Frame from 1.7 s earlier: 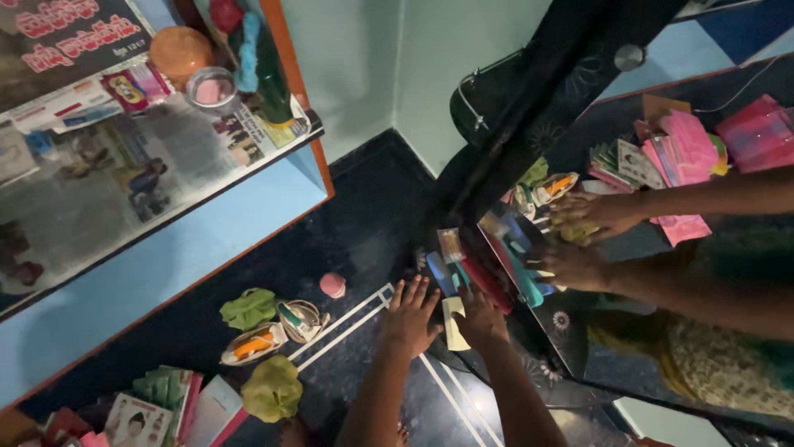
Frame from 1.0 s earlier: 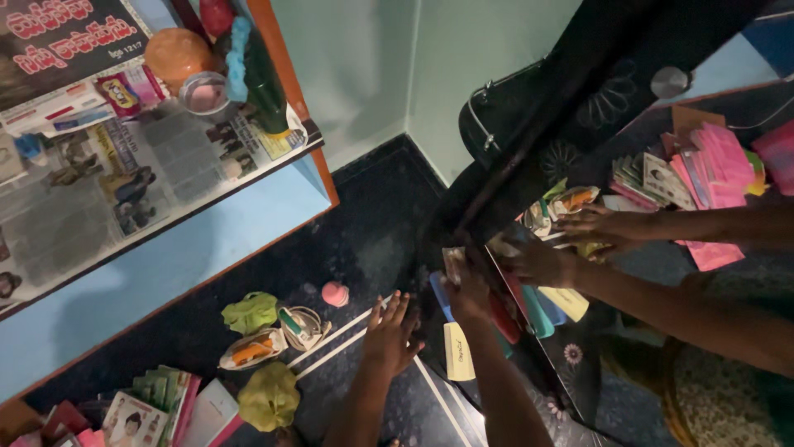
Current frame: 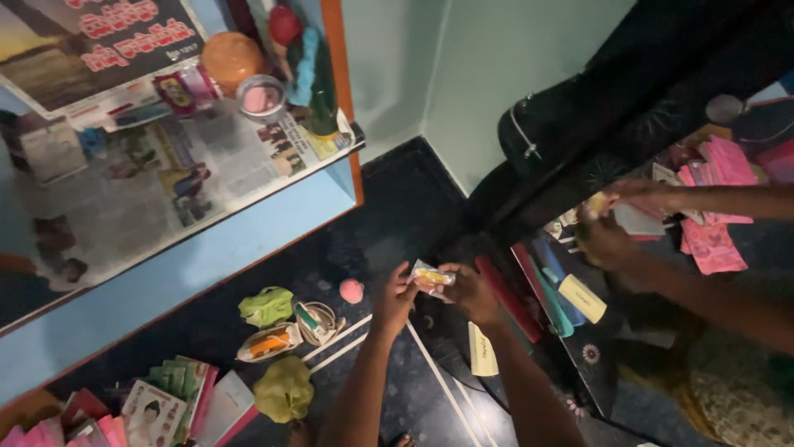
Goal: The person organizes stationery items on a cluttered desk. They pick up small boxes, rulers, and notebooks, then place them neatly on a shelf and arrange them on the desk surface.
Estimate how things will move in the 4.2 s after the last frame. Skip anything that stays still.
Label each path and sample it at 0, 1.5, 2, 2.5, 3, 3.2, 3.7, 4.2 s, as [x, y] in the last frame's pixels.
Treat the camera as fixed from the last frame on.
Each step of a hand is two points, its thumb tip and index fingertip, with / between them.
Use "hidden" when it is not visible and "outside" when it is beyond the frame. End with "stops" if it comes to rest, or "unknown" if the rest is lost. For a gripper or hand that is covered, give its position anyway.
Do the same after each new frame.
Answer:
small clear plastic box: [432, 278] [185, 166] [184, 157] hidden hidden hidden hidden [134, 141]
left hand: [418, 282]/[409, 266] [144, 182]/[132, 165] [160, 198]/[127, 171] [167, 201]/[139, 183] [170, 201]/[144, 184] [174, 205]/[146, 183] [173, 205]/[139, 173] [166, 204]/[149, 173]
right hand: [443, 287]/[442, 273] [219, 169]/[231, 150] [211, 158]/[216, 143] [245, 175]/[239, 164] [228, 185]/[233, 178] [205, 180]/[201, 168] [181, 175]/[175, 157] [205, 214]/[208, 170]

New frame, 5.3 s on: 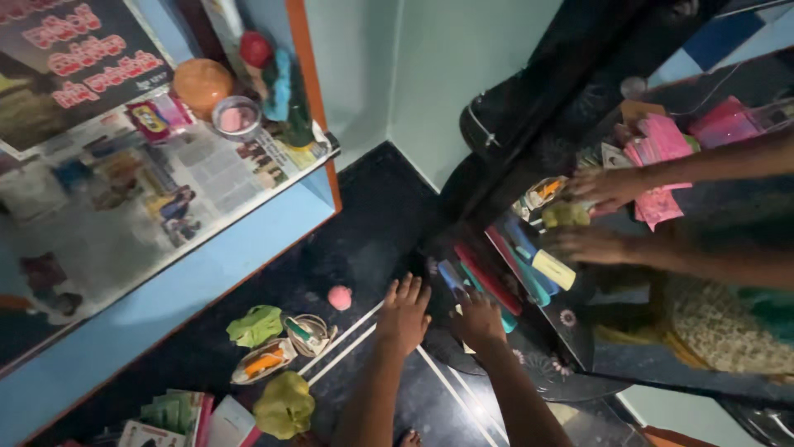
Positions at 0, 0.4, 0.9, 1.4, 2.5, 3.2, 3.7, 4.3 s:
long red comb: [489, 278] [489, 278] [476, 273] [483, 270] [355, 258] [199, 178] [138, 210] [155, 183]
left hand: [430, 316]/[427, 285] [457, 327]/[453, 295] [457, 323]/[453, 291] [459, 318]/[454, 288] [327, 268]/[325, 257] [230, 267]/[219, 241] [170, 248]/[158, 220] [185, 230]/[164, 202]
right hand: [451, 313]/[459, 290] [488, 312]/[494, 288] [485, 313]/[494, 294] [496, 304]/[494, 298] [399, 257]/[396, 245] [213, 209]/[227, 186] [184, 221]/[165, 204] [199, 196]/[178, 182]

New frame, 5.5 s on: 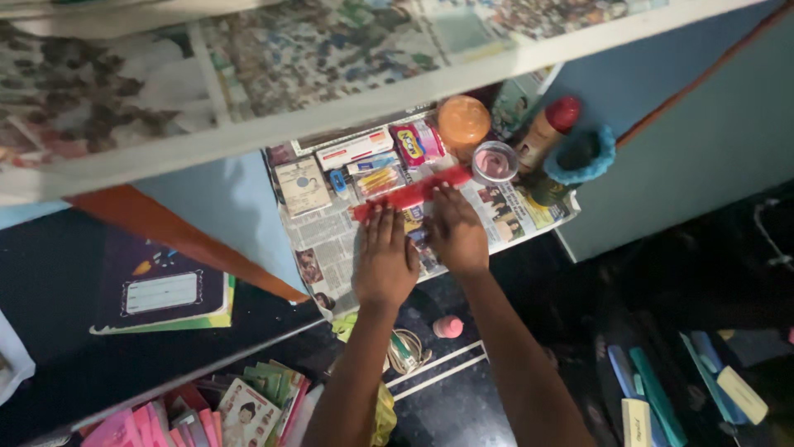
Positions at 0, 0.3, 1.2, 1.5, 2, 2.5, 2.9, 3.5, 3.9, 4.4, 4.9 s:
blue comb: [623, 376] [623, 376] [623, 376] [623, 376] [623, 376] [642, 391] [649, 375] [663, 381] [629, 362] [582, 314] [487, 237]
small cream comb: [636, 423] [636, 423] [636, 423] [636, 423] [608, 409] [606, 385] [621, 387] [642, 411] stops
left hand: [411, 242]/[397, 210] [417, 245]/[404, 211] [600, 388]/[599, 352] [615, 431]/[613, 391] outside/[607, 418] [606, 434]/[605, 386] [616, 435]/[614, 386] [615, 377]/[638, 348] [581, 356]/[585, 337] [528, 330]/[541, 306] [439, 266]/[449, 241]
right hand: [432, 221]/[438, 190] [444, 249]/[453, 215] [608, 382]/[615, 353] [639, 410]/[640, 403] [619, 419]/[627, 420] [627, 417]/[635, 406] [637, 406]/[645, 401] [659, 397]/[657, 384] [638, 380]/[640, 368] [601, 319]/[602, 301] [515, 245]/[512, 229]

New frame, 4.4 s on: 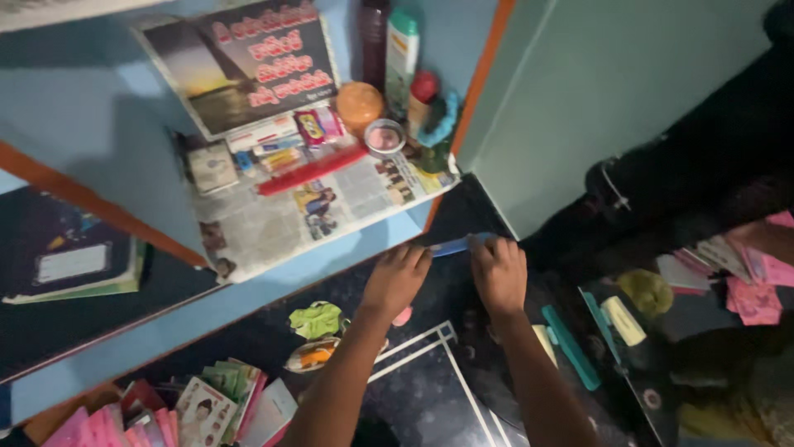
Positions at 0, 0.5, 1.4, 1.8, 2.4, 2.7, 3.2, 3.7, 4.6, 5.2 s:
blue comb: [449, 247] [364, 188] [332, 183] stops
long teal comb: [571, 348] [571, 348] [571, 348] [571, 348] [571, 348] [571, 348] [571, 348] [571, 348] [571, 348] [568, 326]
left hand: [418, 271]/[428, 250] [332, 219]/[338, 196] [313, 211]/[313, 193] [317, 218]/[318, 197] [332, 213]/[328, 200] [332, 211]/[327, 196] [331, 212]/[324, 194] [341, 214]/[334, 185] [502, 364]/[519, 333] [507, 368]/[522, 337]
right hand: [473, 254]/[470, 238] [391, 195]/[385, 180] [363, 188]/[362, 173] [365, 192]/[363, 175] [362, 190]/[358, 173] [362, 191]/[359, 174] [363, 194]/[357, 173] [366, 225]/[370, 195] [529, 349]/[536, 333] [565, 352]/[571, 338]

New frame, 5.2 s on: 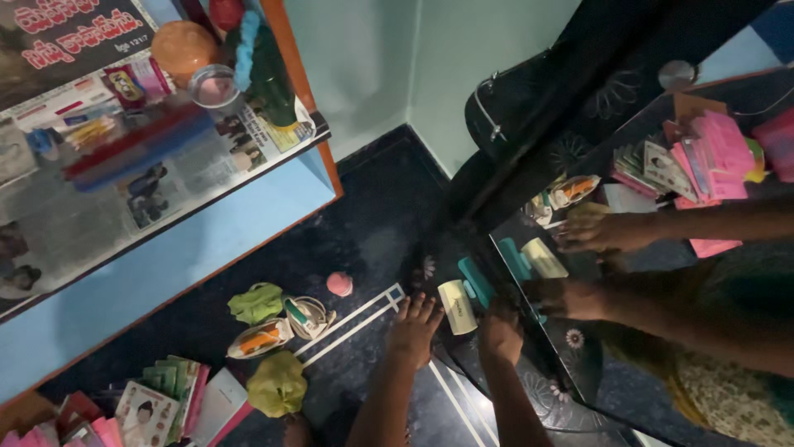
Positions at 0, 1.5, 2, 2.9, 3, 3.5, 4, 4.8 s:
long teal comb: [485, 289] [310, 246] [189, 196] [174, 181] [172, 181] [178, 182] [165, 179] [163, 177]
left hand: [426, 342]/[441, 307] [288, 275]/[296, 239] [170, 258]/[172, 221] [193, 243]/[178, 206] [193, 245]/[177, 205] [193, 240]/[174, 206] [146, 214]/[103, 178] [149, 216]/[109, 181]
right hand: [488, 316]/[494, 301] [337, 261]/[333, 243] [222, 208]/[208, 188] [205, 194]/[192, 174] [204, 194]/[191, 174] [208, 196]/[192, 174] [205, 196]/[188, 174] [200, 193]/[182, 172]

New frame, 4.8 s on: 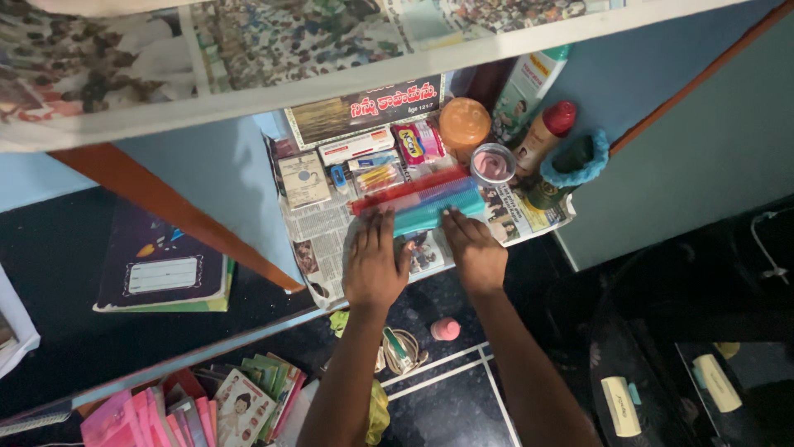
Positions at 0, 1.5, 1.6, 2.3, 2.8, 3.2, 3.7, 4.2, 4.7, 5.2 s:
small cream comb: [620, 406] [620, 406] [620, 406] [620, 406] [608, 387] [616, 391] [594, 387] [557, 341] [508, 283] [369, 251]
left hand: [410, 244]/[387, 207] [483, 313]/[483, 276] [516, 340]/[515, 304] [583, 425]/[589, 388] [585, 425]/[589, 388] [581, 405]/[561, 363] [561, 391]/[564, 384] [516, 343]/[517, 334] [472, 289]/[474, 277] [359, 273]/[351, 249]
right hand: [452, 233]/[445, 213] [507, 308]/[508, 281] [524, 339]/[526, 316] [606, 395]/[610, 376] [597, 393]/[593, 376] [597, 391]/[595, 381] [575, 391]/[575, 383] [553, 332]/[551, 326] [506, 280]/[508, 261] [386, 274]/[386, 250]

